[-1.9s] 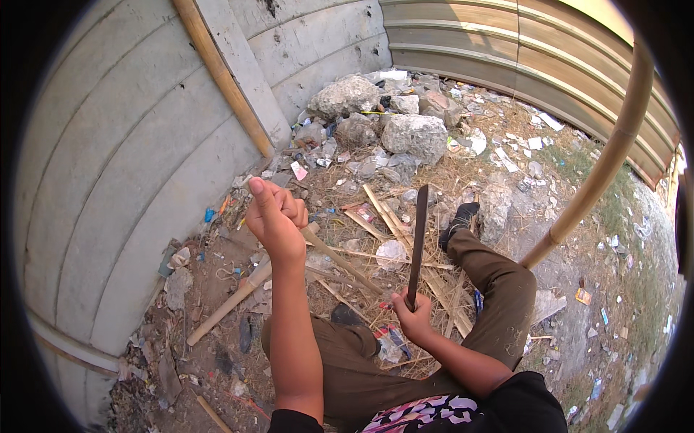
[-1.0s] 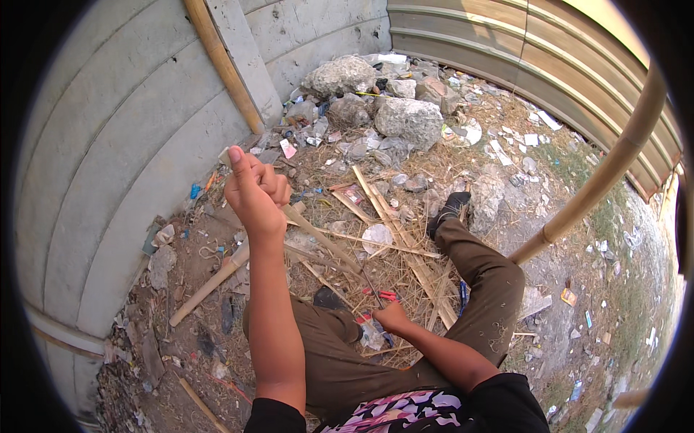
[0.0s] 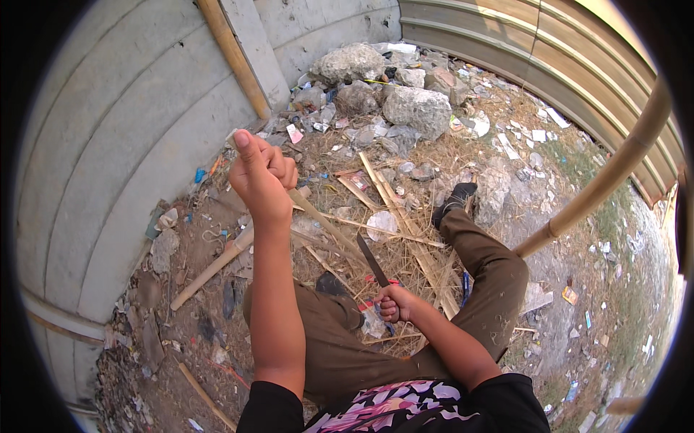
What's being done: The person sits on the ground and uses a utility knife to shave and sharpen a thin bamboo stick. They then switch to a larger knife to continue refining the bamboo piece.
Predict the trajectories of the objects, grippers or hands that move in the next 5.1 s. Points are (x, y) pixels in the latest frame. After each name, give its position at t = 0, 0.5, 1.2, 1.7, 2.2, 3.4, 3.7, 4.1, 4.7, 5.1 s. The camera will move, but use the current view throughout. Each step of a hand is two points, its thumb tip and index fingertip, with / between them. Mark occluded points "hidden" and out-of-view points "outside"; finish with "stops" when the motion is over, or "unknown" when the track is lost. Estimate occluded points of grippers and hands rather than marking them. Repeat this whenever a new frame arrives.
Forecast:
thin bamboo strip: (310, 209) (307, 194) (317, 192) (313, 194) hidden (315, 191) (317, 192) (319, 190) (310, 190) (314, 188)
large dark-bladed knife: (374, 267) (418, 242) (407, 233) (371, 233) (378, 264) (380, 260) (376, 247) (382, 278) (400, 237) (380, 252)
left hand: (228, 135)/(257, 170) (239, 123)/(266, 160) (249, 112)/(270, 152) (248, 113)/(268, 153) unknown
right hand: (377, 297)/(390, 300) (386, 274)/(395, 287) (382, 275)/(385, 287) (380, 280)/(395, 286) (382, 290)/(388, 293) (376, 286)/(382, 294) (378, 277)/(392, 283) (382, 293)/(386, 299) (383, 274)/(385, 283) (383, 275)/(396, 278)

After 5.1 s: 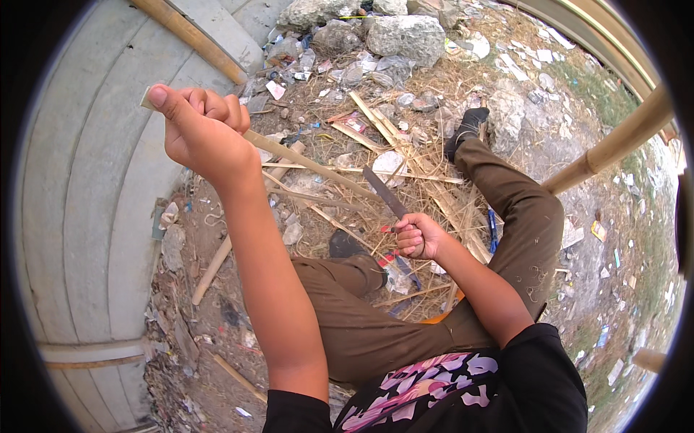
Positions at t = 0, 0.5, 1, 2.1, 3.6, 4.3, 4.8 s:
thin bamboo strip: (275, 148) (275, 148) (269, 149) (261, 155) (257, 155) (252, 150) (250, 143)
large dark-bladed knife: (390, 199) (399, 226) (401, 202) (377, 190) (362, 178) (361, 200) (377, 197)
left hand: (144, 92)/(197, 115) (146, 88)/(198, 108) (139, 96)/(192, 112) (140, 105)/(183, 122) (134, 113)/(177, 127) (129, 131)/(181, 121) (139, 102)/(177, 106)
right hand: (398, 226)/(413, 227) (403, 248)/(409, 251) (397, 228)/(406, 239) (392, 224)/(404, 228) (380, 232)/(386, 239) (376, 244)/(381, 252) (383, 234)/(386, 242)

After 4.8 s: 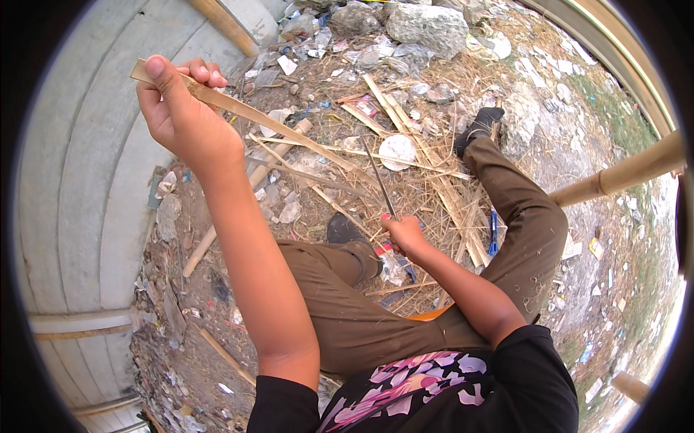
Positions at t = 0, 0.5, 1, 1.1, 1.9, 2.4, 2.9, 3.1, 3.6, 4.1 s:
thin bamboo strip: (258, 117) (278, 119) (289, 115) (284, 119) (270, 123) (265, 127) (264, 127) (275, 143) (279, 149) (280, 162)
large dark-bladed knife: (382, 185) (371, 188) (382, 163) (388, 169) (415, 117) (373, 136) (376, 176) (402, 103) (376, 168) (397, 189)
left hand: (140, 66)/(182, 72) (158, 49)/(217, 71) (169, 28)/(239, 62) (167, 36)/(235, 64) (156, 44)/(227, 71) (155, 49)/(217, 77) (152, 50)/(209, 86) (156, 32)/(213, 75) (164, 29)/(224, 62) (169, 31)/(228, 67)
right hand: (384, 224)/(386, 232) (382, 224)/(386, 232) (388, 211)/(394, 220) (390, 216)/(394, 223) (385, 205)/(394, 218) (387, 210)/(404, 218) (389, 218)/(405, 223) (394, 193)/(416, 207) (394, 214)/(403, 226) (401, 221)/(407, 229)

